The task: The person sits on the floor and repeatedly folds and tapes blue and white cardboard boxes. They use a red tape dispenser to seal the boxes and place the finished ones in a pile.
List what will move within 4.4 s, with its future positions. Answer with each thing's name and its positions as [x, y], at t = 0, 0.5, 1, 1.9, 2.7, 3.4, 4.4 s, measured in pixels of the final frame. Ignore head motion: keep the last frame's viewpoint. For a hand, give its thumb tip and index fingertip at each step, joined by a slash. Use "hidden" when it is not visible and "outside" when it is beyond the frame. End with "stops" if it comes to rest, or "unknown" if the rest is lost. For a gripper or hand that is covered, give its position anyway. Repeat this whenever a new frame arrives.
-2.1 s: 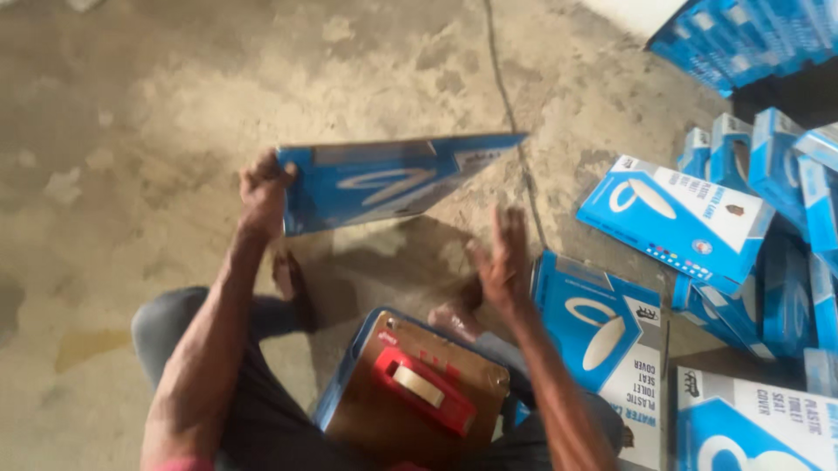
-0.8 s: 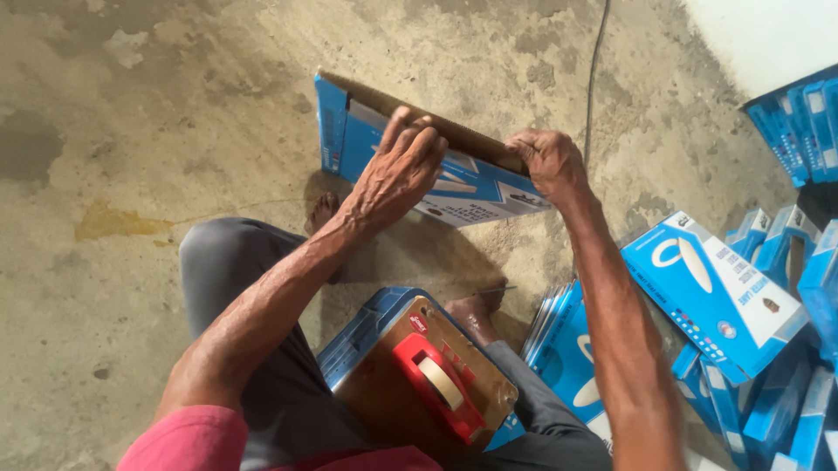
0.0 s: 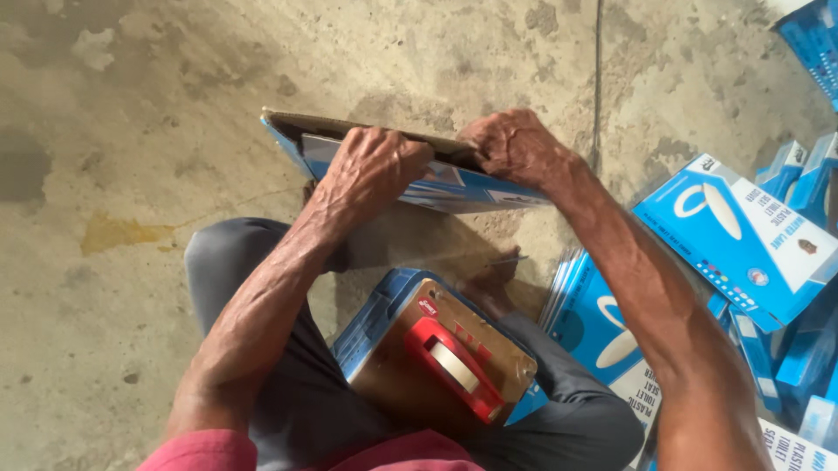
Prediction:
blue and white cardboard box: [419, 167] [439, 161] [445, 170] [455, 174] [470, 186] [444, 178] [435, 160]
left hand: [419, 165]/[407, 159] [421, 172]/[430, 115] [421, 174]/[427, 113] [415, 164]/[426, 112] [369, 146]/[339, 130] [346, 120]/[330, 104] [337, 101]/[319, 77]
right hand: [475, 144]/[489, 151] [503, 136]/[510, 136] [517, 122]/[522, 100] [573, 171]/[570, 161] [584, 174]/[574, 176] [580, 174]/[572, 162] [557, 149]/[614, 119]

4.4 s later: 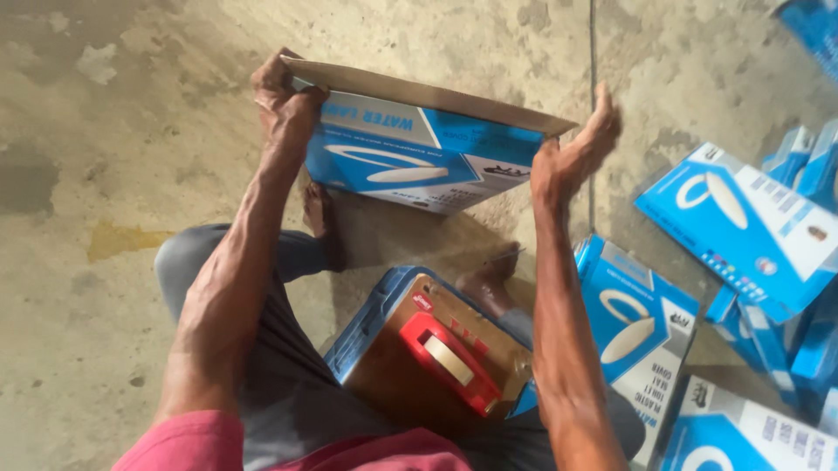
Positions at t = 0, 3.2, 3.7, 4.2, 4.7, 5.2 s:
blue and white cardboard box: [422, 141] hidden hidden [457, 166] [462, 157] [475, 161]
right hand: [542, 126]/[595, 91] [521, 375]/[519, 395] [496, 372]/[505, 375] [628, 368]/[597, 348] [535, 141]/[554, 90] [511, 122]/[551, 87]

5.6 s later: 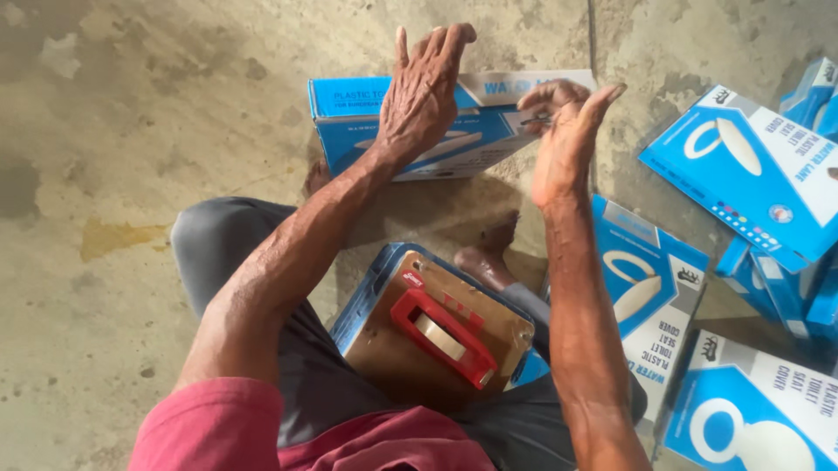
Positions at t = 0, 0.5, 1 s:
left hand: [442, 78]/[465, 43] [468, 56]/[460, 36] [449, 76]/[469, 34]
right hand: [617, 90]/[547, 86] [554, 97]/[487, 129] [566, 102]/[510, 133]

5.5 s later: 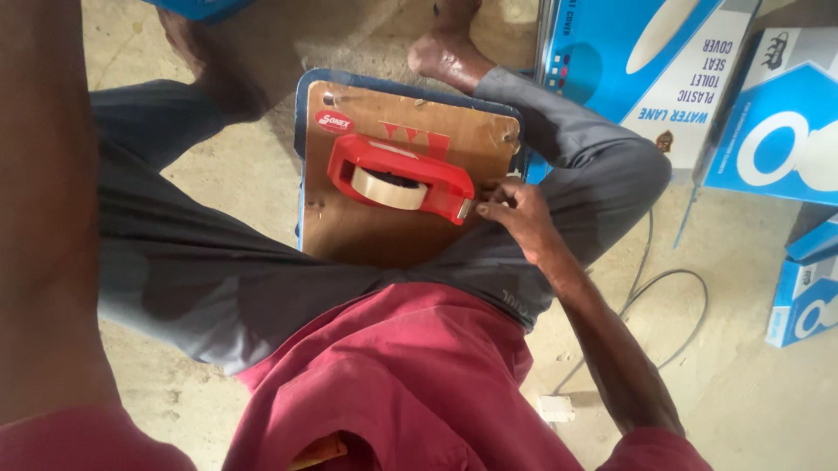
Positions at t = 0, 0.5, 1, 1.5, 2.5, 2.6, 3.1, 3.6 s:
right hand: [480, 207]/[492, 209] [494, 186]/[512, 181] [704, 137]/[583, 169] outside outside outside outside outside

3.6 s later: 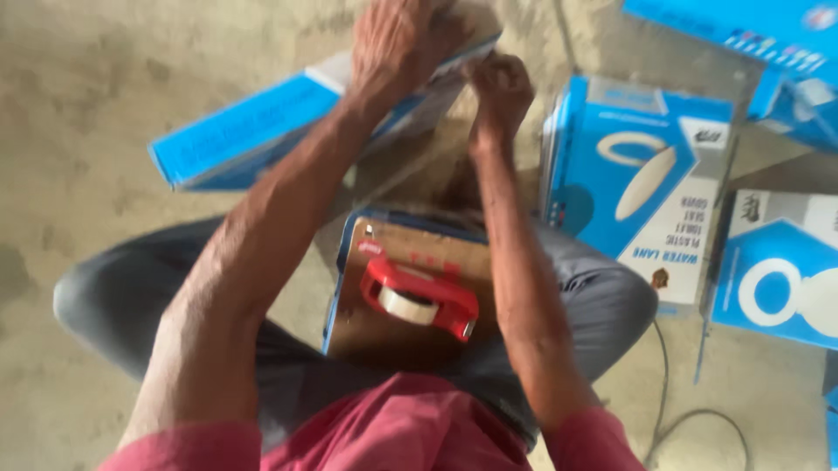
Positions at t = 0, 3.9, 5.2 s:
blue and white cardboard box: [327, 111] [240, 116] [233, 41]
left hand: [466, 24]/[443, 1] [193, 108]/[160, 82] [191, 110]/[178, 67]
right hand: [477, 74]/[492, 70] [582, 235]/[539, 244] [259, 46]/[266, 59]

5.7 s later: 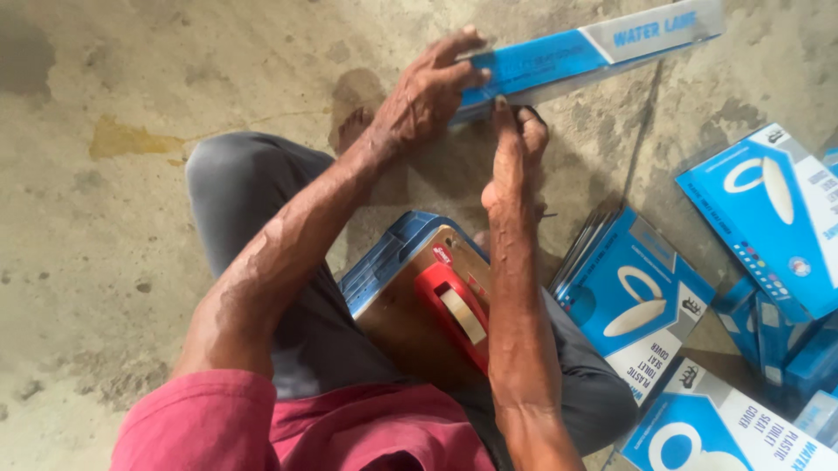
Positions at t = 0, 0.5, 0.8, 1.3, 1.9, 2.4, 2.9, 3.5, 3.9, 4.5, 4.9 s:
blue and white cardboard box: [570, 63] [573, 60] [565, 62] [585, 69] [589, 51] [543, 72] [651, 302] hidden hidden hidden hidden
flat blue and white cardboard box: [635, 321] [635, 321] [635, 321] [635, 321] [635, 321] [635, 321] [635, 321] [635, 321] [635, 321] [657, 331] [670, 348]
left hand: [465, 90]/[486, 77] [453, 84]/[479, 76] [455, 94]/[482, 84] [457, 93]/[472, 67] [469, 104]/[469, 69] [464, 113]/[447, 53] [514, 259]/[558, 196] [499, 168]/[522, 100] [465, 173]/[486, 118] [463, 168]/[481, 127] [497, 180]/[518, 136]
right hand: [517, 98]/[500, 97] [503, 138]/[497, 139] [514, 82]/[506, 87] [520, 98]/[589, 89] [509, 82]/[589, 67] [559, 148]/[661, 112] [627, 359]/[690, 340] outside [573, 390]/[565, 399] [545, 339]/[573, 341] [561, 346]/[582, 341]

